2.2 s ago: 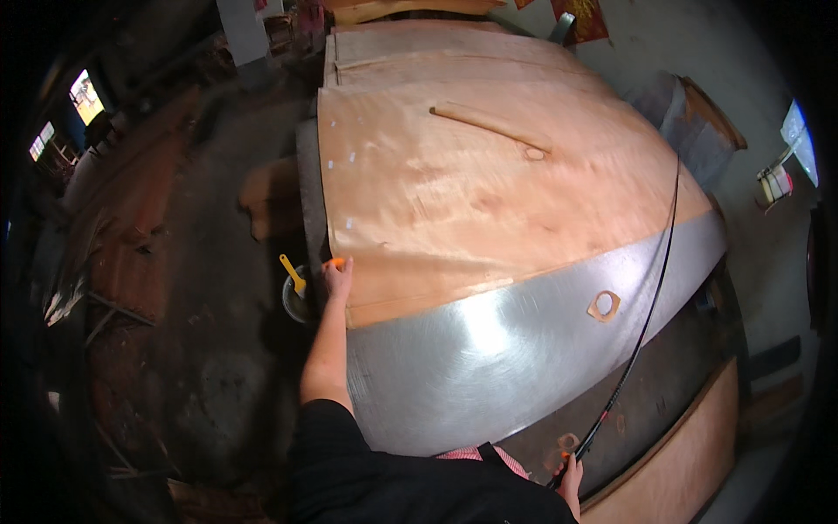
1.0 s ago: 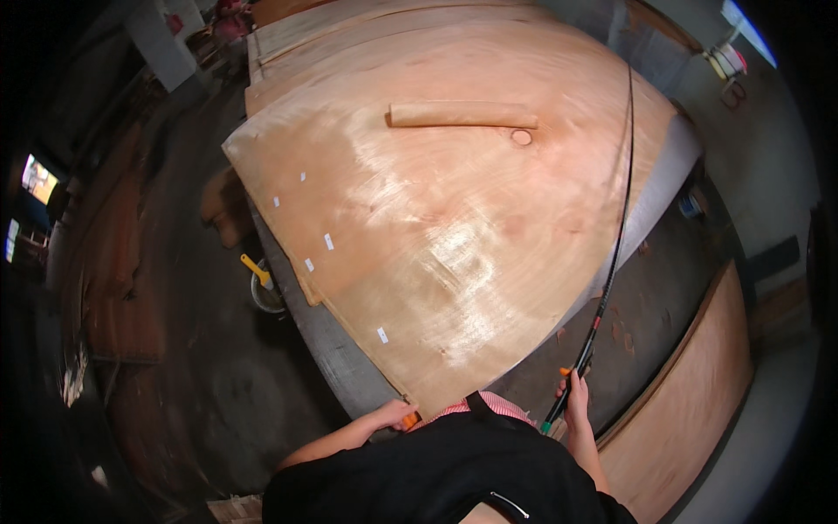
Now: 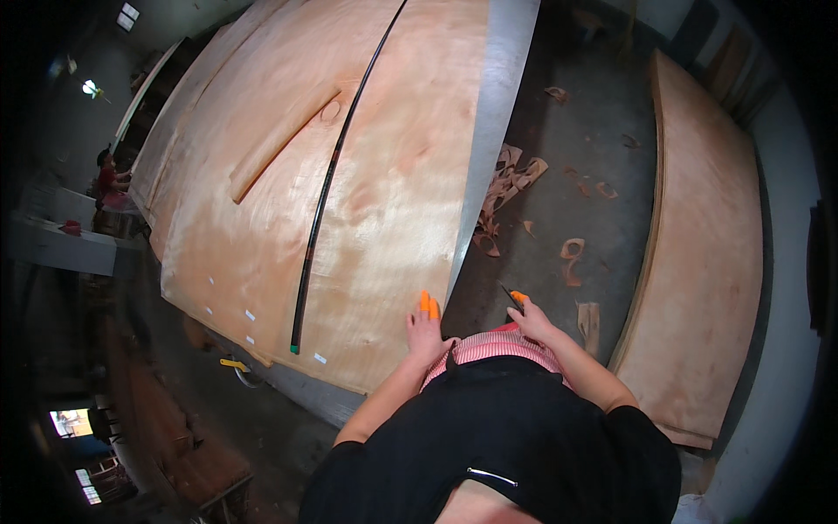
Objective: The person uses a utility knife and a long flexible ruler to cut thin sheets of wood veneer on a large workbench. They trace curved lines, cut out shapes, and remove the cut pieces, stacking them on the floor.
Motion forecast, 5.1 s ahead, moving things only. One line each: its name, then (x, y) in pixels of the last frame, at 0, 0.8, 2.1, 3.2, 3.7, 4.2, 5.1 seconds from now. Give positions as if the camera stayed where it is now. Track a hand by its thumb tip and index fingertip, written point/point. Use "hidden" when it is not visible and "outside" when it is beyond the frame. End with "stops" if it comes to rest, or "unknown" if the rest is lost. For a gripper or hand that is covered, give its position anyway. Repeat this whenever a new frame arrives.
long black flexible rod: (338, 151) (338, 151) (338, 151) (338, 151) (338, 151) (382, 67) (311, 110)
black utility knife: (512, 299) (568, 223) (480, 25) (514, 49) (472, 60) (408, 56) (388, 71)
large wood veneer sheet: (343, 164) (335, 132) (388, 28) (365, 89) (327, 103) stops
small curled veneer piece: (281, 141) (281, 141) (281, 141) (281, 141) (281, 141) (281, 141) (308, 113)
left hand: (440, 329)/(425, 306) (289, 237)/(276, 239) (393, 138)/(401, 135) (450, 148)/(459, 147) (394, 143)/(404, 140) (368, 153)/(378, 148) (280, 171)/(288, 163)
right hand: (511, 308)/(518, 295) (569, 233)/(565, 233) (471, 20)/(472, 27) (500, 38)/(503, 42) (461, 58)/(458, 63) (400, 58)/(400, 64) (381, 75)/(384, 76)

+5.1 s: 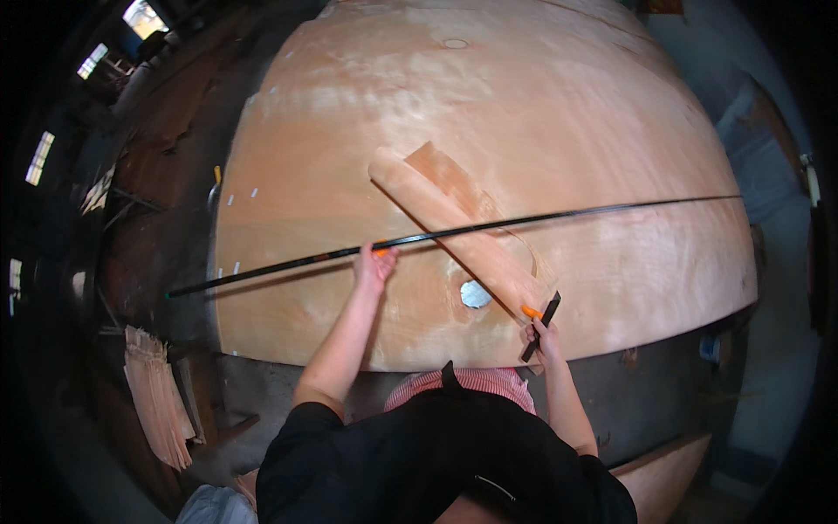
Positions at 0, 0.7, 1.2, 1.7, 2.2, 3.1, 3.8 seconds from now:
long black flexible rod: (471, 228) (487, 117) stops
black utility knife: (541, 326) (576, 363) (611, 337) (600, 319) (612, 293) (469, 316) (484, 277)
small curled veneer piece: (458, 236) (489, 270) (508, 329) (508, 349) (512, 317) stops
left hand: (366, 240)/(383, 241) (446, 273)/(437, 261) (447, 291)/(442, 274) (434, 323)/(432, 317) (456, 291)/(451, 270) (436, 297)/(425, 281) (448, 301)/(426, 281)
right hand: (535, 317)/(533, 322) (570, 356)/(566, 352) (608, 328)/(604, 321) (590, 316)/(591, 318) (608, 291)/(604, 295) (487, 332)/(474, 316) (505, 271)/(497, 268)

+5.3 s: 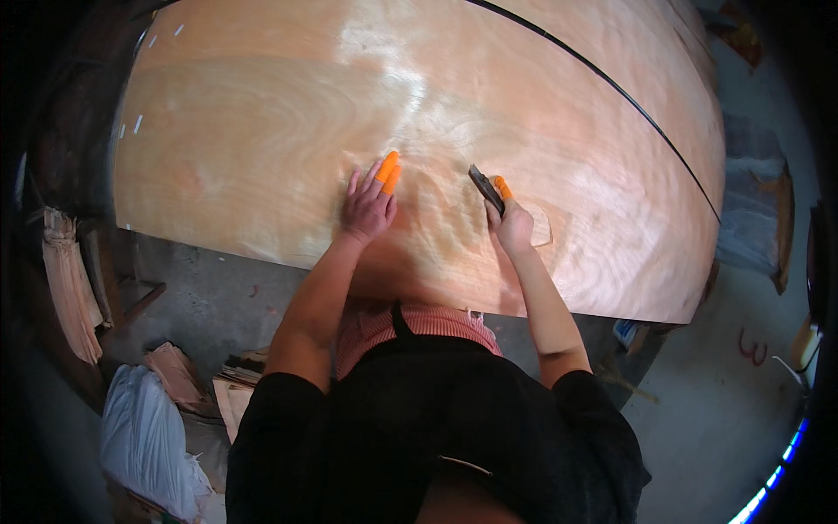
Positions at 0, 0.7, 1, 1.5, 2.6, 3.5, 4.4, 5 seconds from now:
black utility knife: (488, 191) (478, 249) (552, 186) (692, 141) (791, 354) (656, 296) (580, 296) (567, 294)
small curled veneer piece: (461, 236) (459, 265) (478, 242) (599, 93) (616, 125) stops
long white tape strip: hidden hidden hidden (784, 386) hidden (748, 340) (720, 367) (712, 385)
left hand: (391, 195)/(397, 170) (389, 188)/(367, 145) (340, 242)/(310, 194) (328, 253)/(311, 216) (403, 277)/(399, 256) (546, 274)/(564, 247) (595, 299)/(602, 292) (590, 296)/(595, 290)
right hand: (491, 204)/(501, 188) (495, 262)/(496, 252) (560, 211)/(569, 200) (685, 154)/(693, 158) (796, 347)/(795, 335) (654, 284)/(646, 282) (578, 282)/(573, 272) (566, 281)/(560, 279)

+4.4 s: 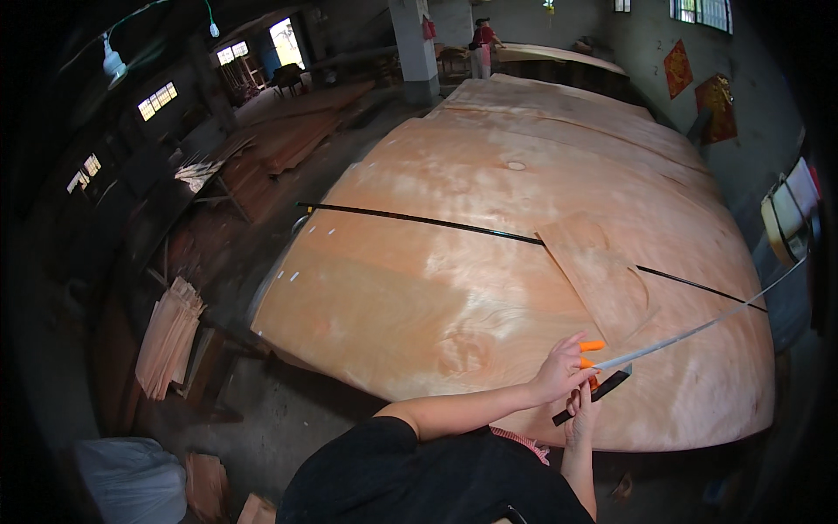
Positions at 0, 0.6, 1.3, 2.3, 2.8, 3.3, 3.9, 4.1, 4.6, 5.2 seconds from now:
black utility knife: (596, 394) (583, 393) (579, 391) (546, 387) (546, 391) (541, 387) (538, 391) (537, 390) (536, 378) (515, 384)
long white tape strip: (694, 330) (683, 338) (687, 306) stops
short white tape strip: hidden hidden (563, 389) (524, 384) (522, 384) (521, 385) (518, 390) (518, 389) (518, 379) (499, 376)
left hand: (592, 373)/(596, 367) (584, 369)/(588, 366) (565, 373)/(567, 357) (493, 384)/(491, 361) (485, 395)/(488, 367) stops
right hand: (589, 381)/(584, 377) (578, 382)/(574, 383) (566, 385)/(562, 378) (531, 396)/(529, 402) (528, 394)/(524, 398) (524, 389)/(521, 394) (523, 394)/(518, 398) (521, 396)/(518, 400) (520, 382)/(516, 386) (501, 389)/(500, 393)

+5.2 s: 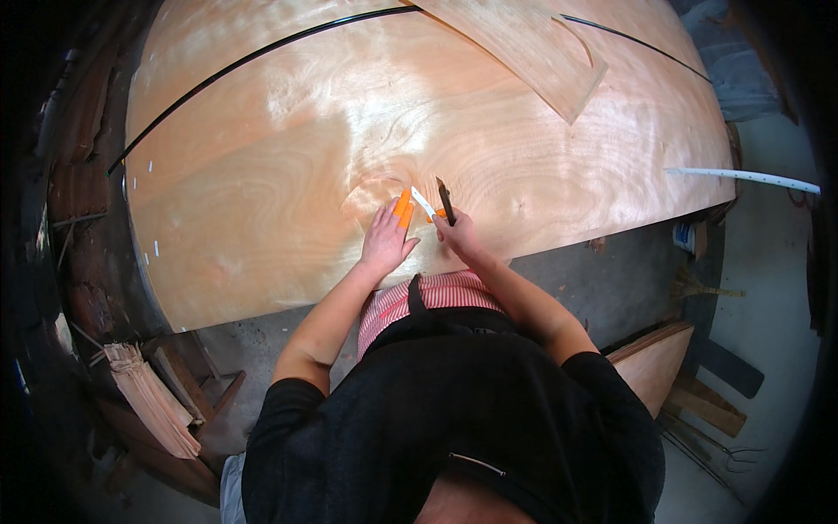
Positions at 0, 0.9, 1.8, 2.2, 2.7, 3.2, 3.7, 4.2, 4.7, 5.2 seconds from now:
black utility knife: (446, 204) (450, 177) (429, 169) (399, 183) (355, 192) (381, 184) (397, 206) (382, 205) (481, 171) (558, 116)
short white tape strip: (423, 203) (430, 189) (423, 183) (382, 204) (355, 207) (381, 208) (403, 234) (388, 226) stops
left hand: (417, 240)/(409, 207) (405, 222)/(394, 195) (394, 209)/(391, 197) (383, 238)/(365, 212) (370, 233)/(346, 212) (373, 231)/(347, 210) (403, 248)/(383, 220) (400, 251)/(379, 222) (408, 261)/(395, 226) (410, 287)/(404, 265)
right hand: (434, 218)/(435, 221) (442, 191)/(443, 197) (439, 185)/(444, 186) (399, 202)/(394, 196) (361, 205)/(366, 198) (386, 195)/(391, 191) (404, 221)/(409, 215) (391, 217)/(396, 211) (478, 180)/(475, 178) (556, 127)/(566, 116)

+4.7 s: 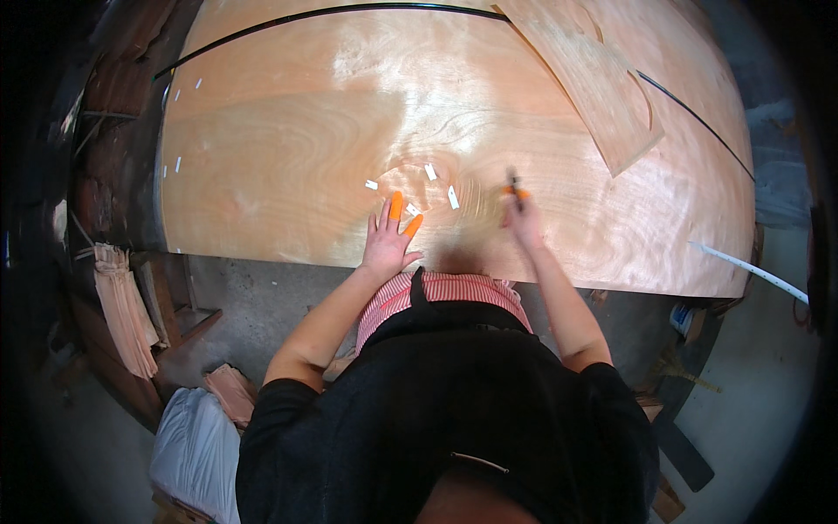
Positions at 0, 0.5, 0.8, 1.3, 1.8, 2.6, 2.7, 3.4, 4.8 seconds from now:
long black flexible rod: (482, 13) (482, 13) (482, 13) (482, 13) (482, 13) (482, 13) (482, 13) (482, 13) (198, 8)
black utility knife: (516, 191) (604, 165) (569, 191) (447, 302) (361, 336) (261, 307) (257, 301) (195, 164) (210, 5)
large wood veneer sheet: (454, 107) (454, 107) (454, 107) (454, 107) (454, 107) (454, 107) (454, 107) (454, 107) (405, 112)
small curled veneer piece: (588, 81) (586, 75) (588, 105) (520, 195) (347, 229) (155, 315) (149, 318) (119, 305) hidden
left hand: (420, 254)/(418, 216) (414, 279)/(416, 255) (431, 261)/(434, 246) (475, 235)/(480, 230) (282, 267)/(279, 257) (135, 343)/(139, 339) (131, 346)/(134, 342) (112, 337)/(110, 340) (149, 102)/(157, 94)
right hand: (510, 199)/(508, 197) (599, 174)/(611, 167) (569, 196)/(573, 191) (442, 308)/(452, 295) (363, 344)/(359, 331) (256, 309)/(265, 304) (246, 307)/(255, 302) (190, 161)/(202, 147) (207, 9)/(216, 4)

